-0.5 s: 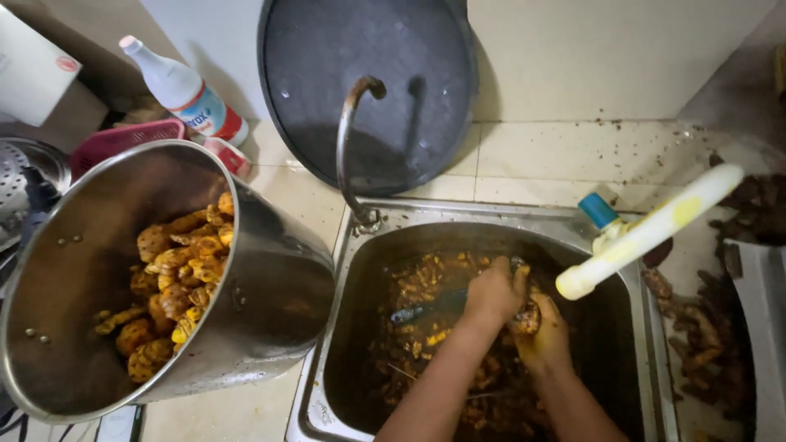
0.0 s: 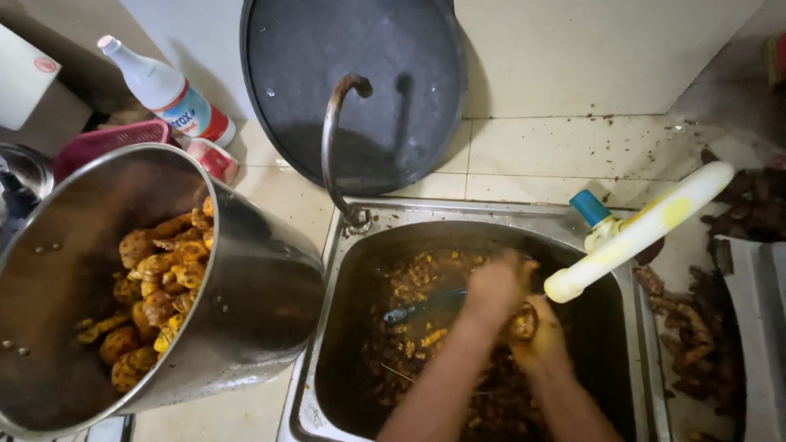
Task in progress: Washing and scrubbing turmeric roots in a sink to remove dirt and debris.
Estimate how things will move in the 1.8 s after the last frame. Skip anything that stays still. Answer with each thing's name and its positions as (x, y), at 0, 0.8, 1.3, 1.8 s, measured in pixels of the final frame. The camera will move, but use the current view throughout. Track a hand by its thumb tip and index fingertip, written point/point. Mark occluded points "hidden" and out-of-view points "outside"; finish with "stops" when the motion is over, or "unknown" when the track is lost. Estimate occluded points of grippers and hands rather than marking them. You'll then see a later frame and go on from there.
knobby turmeric root: (523, 322) (524, 313) (526, 303) hidden
left hand: (532, 266)/(513, 269) (505, 266)/(481, 251) (489, 300)/(477, 285) (542, 283)/(523, 276)
right hand: (529, 293)/(525, 298) (548, 285)/(532, 299) (546, 276)/(534, 301) (536, 290)/(531, 308)

